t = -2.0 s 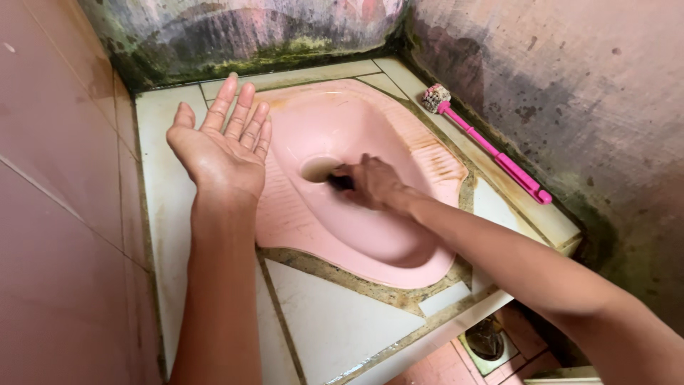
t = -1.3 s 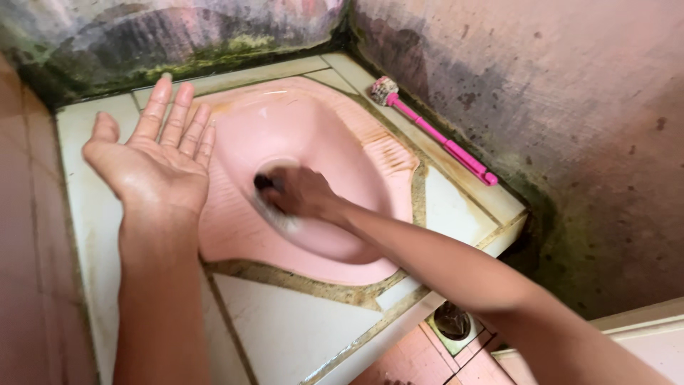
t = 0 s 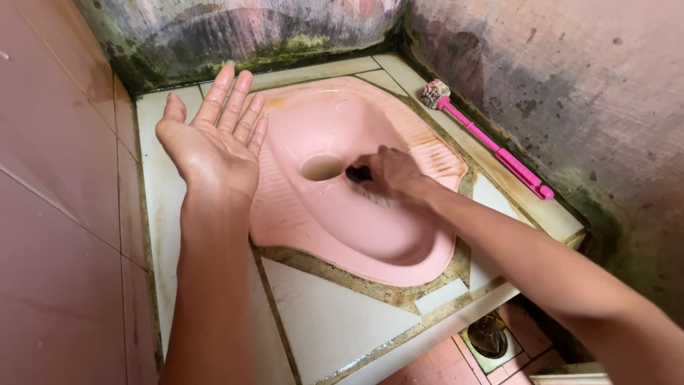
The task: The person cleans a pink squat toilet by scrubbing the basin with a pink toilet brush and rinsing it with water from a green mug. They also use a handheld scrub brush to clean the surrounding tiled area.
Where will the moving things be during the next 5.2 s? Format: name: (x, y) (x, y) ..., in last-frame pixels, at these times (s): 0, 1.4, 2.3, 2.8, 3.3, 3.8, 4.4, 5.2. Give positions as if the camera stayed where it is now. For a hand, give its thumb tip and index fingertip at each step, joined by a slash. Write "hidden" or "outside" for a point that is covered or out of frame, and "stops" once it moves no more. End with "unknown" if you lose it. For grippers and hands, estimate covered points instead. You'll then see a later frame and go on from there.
black scrub brush with white bristles: (366, 180) (367, 198) (380, 178) (363, 122) (380, 168) (352, 124) (354, 136) (383, 150)
left hand: (168, 94)/(230, 65) (176, 93)/(234, 63) (158, 93)/(219, 62) (137, 92)/(198, 56) (144, 79)/(207, 47) (134, 95)/(194, 63) (159, 71)/(219, 40) (154, 75)/(216, 43)
right hand: (361, 187)/(356, 166) (364, 211)/(358, 185) (380, 194)/(367, 177) (357, 140)/(352, 123) (380, 188)/(363, 173) (354, 130)/(334, 130) (361, 142)/(350, 142) (378, 170)/(372, 155)

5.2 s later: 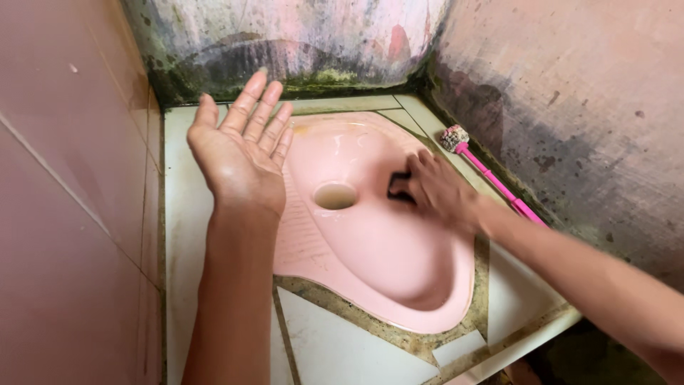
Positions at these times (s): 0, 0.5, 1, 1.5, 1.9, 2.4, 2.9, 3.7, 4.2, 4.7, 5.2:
black scrub brush with white bristles: (404, 186) (377, 142) (399, 195) (379, 150) (390, 170) (394, 133) (389, 132) (301, 185) (286, 133) (324, 211) (315, 171)
left hand: (203, 98)/(264, 72) (189, 103)/(250, 80) (203, 108)/(260, 87) (190, 102)/(249, 79) (202, 101)/(261, 81) (200, 102)/(260, 84) (186, 102)/(246, 84) (168, 108)/(233, 83) (173, 114)/(234, 88) (174, 111)/(235, 86) (185, 117)/(242, 93)
right hand: (398, 205)/(392, 189) (382, 155)/(367, 146) (393, 215)/(382, 193) (382, 166)/(368, 153) (390, 188)/(378, 170) (394, 152)/(384, 135) (385, 154)/(379, 129) (305, 193)/(299, 159) (295, 143)/(287, 111) (326, 213)/(319, 187) (314, 166)/(325, 155)

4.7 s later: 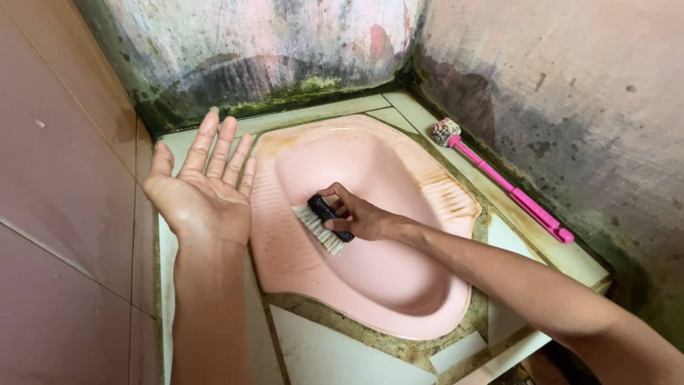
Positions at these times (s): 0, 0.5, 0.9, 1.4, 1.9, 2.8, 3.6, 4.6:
black scrub brush with white bristles: (325, 221) (316, 180) (326, 213) (325, 183) (329, 217) (371, 265) (320, 221) (358, 172)
left hand: (158, 145)/(216, 113) (169, 149)/(224, 118) (169, 147)/(225, 117) (168, 150)/(223, 119) (174, 144)/(229, 115) (179, 140)/(231, 111) (166, 150)/(219, 121) (177, 141)/(228, 113)
right hand: (326, 223)/(318, 198) (313, 176)/(325, 164) (321, 205)/(320, 192) (319, 176)/(330, 164) (324, 211)/(321, 194) (367, 262)/(356, 234) (316, 218)/(317, 194) (367, 180)/(353, 183)

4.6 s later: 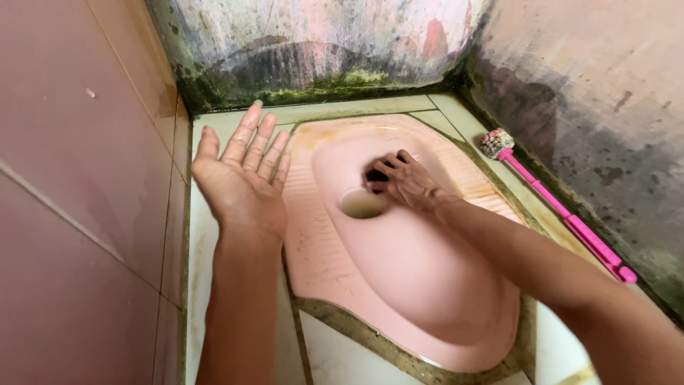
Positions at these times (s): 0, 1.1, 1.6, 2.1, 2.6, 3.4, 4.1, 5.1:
black scrub brush with white bristles: (381, 176) (406, 162) (391, 147) (406, 174) (393, 130) (394, 134) (403, 146) (318, 136)
left hand: (205, 130)/(259, 105) (224, 109)/(277, 89) (206, 113)/(263, 92) (218, 107)/(273, 85) (205, 118)/(259, 98) (219, 118)/(270, 99) (211, 111)/(265, 88) (195, 122)/(247, 98)
right hand: (389, 186)/(374, 188) (408, 182)/(395, 170) (397, 168)/(387, 152) (394, 194)/(391, 184) (392, 156)/(372, 135) (406, 134)/(387, 139) (414, 144)/(409, 150) (318, 151)/(330, 116)

